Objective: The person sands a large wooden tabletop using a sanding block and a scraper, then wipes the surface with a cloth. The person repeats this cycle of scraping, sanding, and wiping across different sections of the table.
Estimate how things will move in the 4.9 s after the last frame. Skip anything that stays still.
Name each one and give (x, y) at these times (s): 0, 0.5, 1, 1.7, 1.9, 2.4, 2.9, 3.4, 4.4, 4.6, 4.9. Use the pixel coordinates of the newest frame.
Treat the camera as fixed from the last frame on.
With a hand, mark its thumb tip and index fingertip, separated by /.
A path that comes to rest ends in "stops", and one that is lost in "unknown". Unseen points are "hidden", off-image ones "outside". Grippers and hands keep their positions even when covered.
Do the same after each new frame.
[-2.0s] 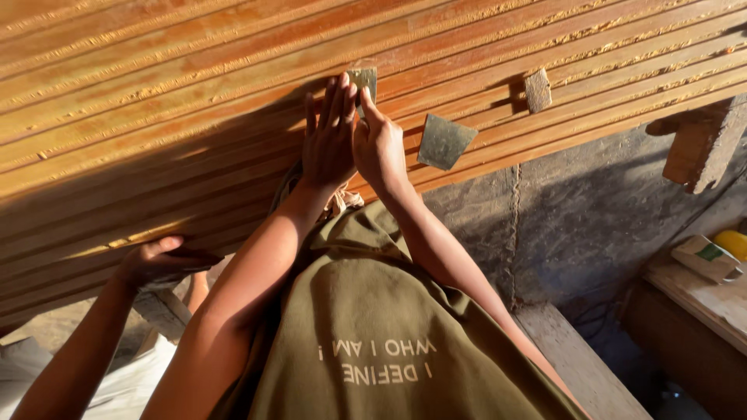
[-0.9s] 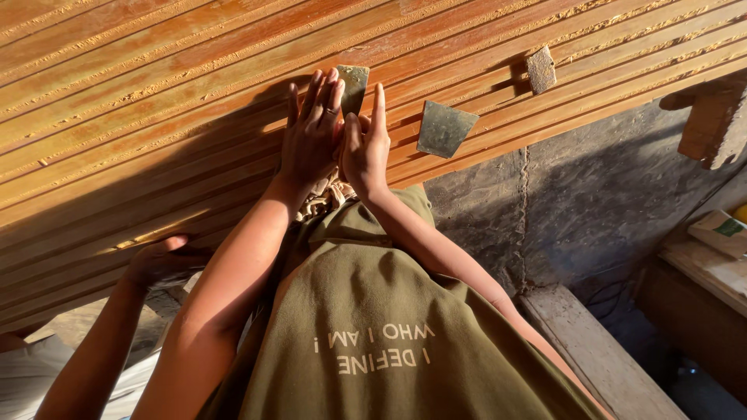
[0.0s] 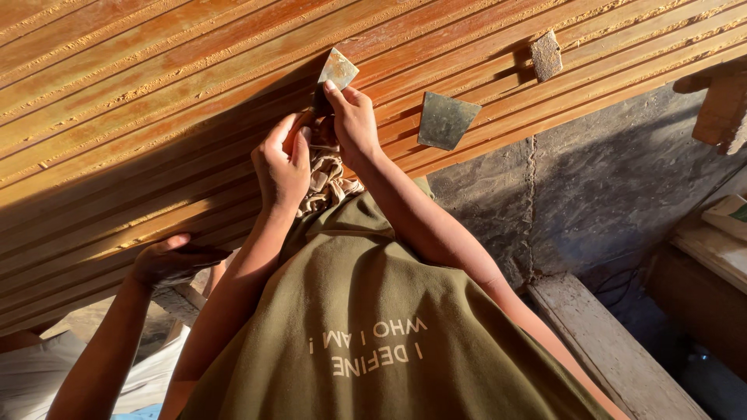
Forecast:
left hand: (302, 129)/(297, 114) (303, 127)/(297, 113) (308, 122)/(302, 109) (302, 122)/(296, 111) (301, 120)/(296, 108) (303, 119)/(297, 107) (300, 119)/(294, 107) (302, 115)/(296, 104) (305, 110)/(305, 101) (307, 106)/(305, 94) (306, 108)/(303, 94)
right hand: (332, 80)/(321, 94) (331, 80)/(323, 97) (337, 78)/(329, 94) (331, 78)/(325, 93) (329, 78)/(321, 94) (331, 76)/(325, 92) (329, 77)/(322, 94) (331, 75)/(324, 92) (336, 73)/(329, 85) (338, 69)/(332, 81) (340, 67)/(334, 81)

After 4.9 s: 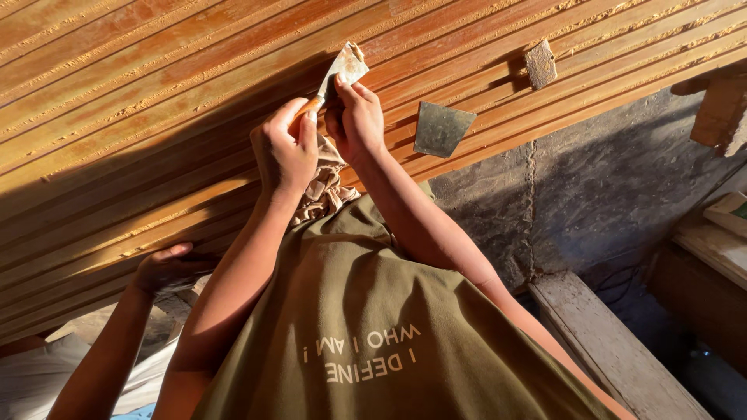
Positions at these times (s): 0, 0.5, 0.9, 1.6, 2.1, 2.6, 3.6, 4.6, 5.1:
putty knife with wooden handle: (331, 83) (325, 85) (331, 81) (343, 75) (339, 77) (352, 72) stops
left hand: (304, 118)/(301, 104) (305, 113)/(305, 102) (310, 109)/(309, 98) (316, 106)/(317, 94) (317, 105)/(313, 91) (324, 99)/(322, 86) (316, 105)/(316, 93) (324, 98)/(322, 87) (324, 99)/(324, 90)
right hand: (337, 76)/(331, 90) (338, 76)/(334, 92) (342, 73)/(338, 88) (350, 69)/(343, 81) (353, 70)/(346, 81) (357, 66)/(352, 79) (350, 68)/(345, 81) (358, 62)/(354, 76) (358, 64)/(352, 75)

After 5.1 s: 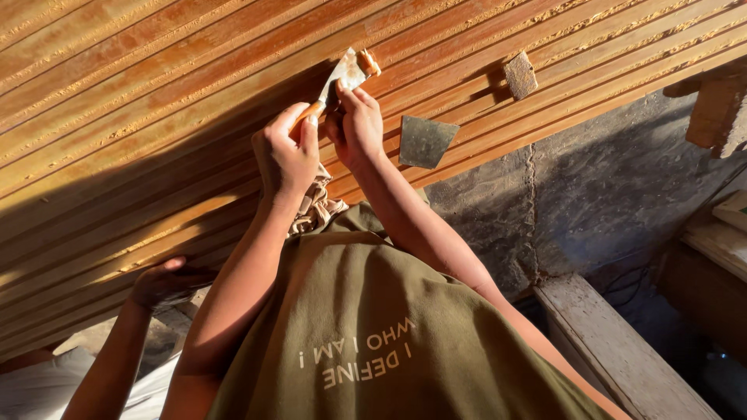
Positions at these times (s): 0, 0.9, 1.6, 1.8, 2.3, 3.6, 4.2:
putty knife with wooden handle: (333, 87) (340, 83) (332, 86) (348, 79) (334, 85) (476, 121) (508, 74)
left hand: (310, 117)/(310, 107) (313, 112)/(308, 100) (309, 111)/(306, 98) (318, 109)/(317, 98) (310, 114)/(309, 104) (404, 16)/outside (323, 207)/(320, 208)
right hand: (343, 81)/(338, 92) (347, 79)/(344, 93) (345, 80)/(339, 92) (353, 74)/(348, 88) (346, 79)/(340, 92) (487, 99)/(478, 108) (512, 50)/(499, 63)

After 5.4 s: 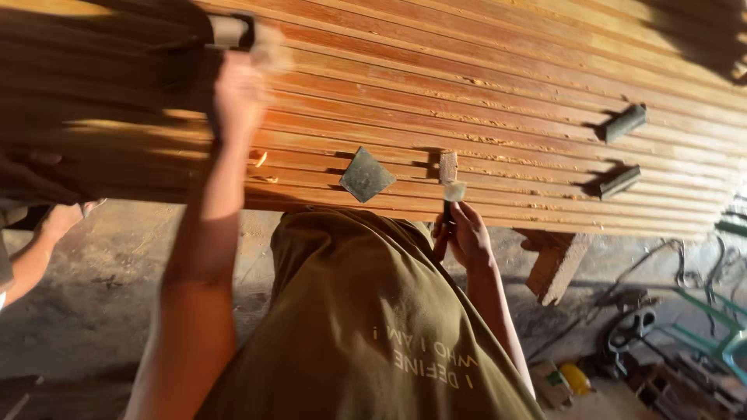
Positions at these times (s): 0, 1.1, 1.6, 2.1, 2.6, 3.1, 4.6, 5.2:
putty knife with wooden handle: (448, 215) (382, 142) (311, 123) (316, 119) (315, 117) (310, 116) (319, 114) (325, 114)
crumpled brown cloth: (243, 49) (199, 143) stops
left hand: (259, 60)/(265, 59) (372, 180)/(364, 163) (270, 138)/(272, 128) (281, 134)/(277, 124) (288, 129)/(284, 119) (281, 128)/(277, 121) (290, 126)/(287, 119) (294, 129)/(289, 122)
right hand: (456, 203)/(446, 207) (384, 148)/(379, 148) (324, 122)/(310, 127) (332, 121)/(314, 129) (333, 121)/(317, 126) (331, 118)/(314, 123) (337, 118)/(323, 121) (342, 118)/(328, 122)

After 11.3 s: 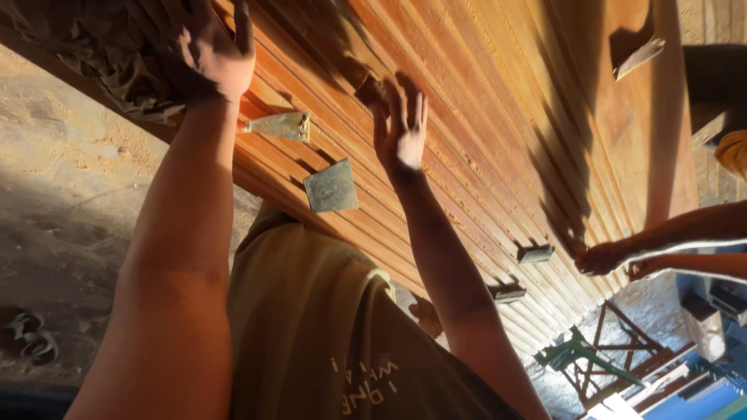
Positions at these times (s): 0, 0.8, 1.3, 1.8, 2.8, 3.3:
right hand: (367, 103)/(381, 73) (331, 161)/(353, 99) (327, 155)/(352, 93) (306, 134)/(330, 64) (267, 71)/outside outside

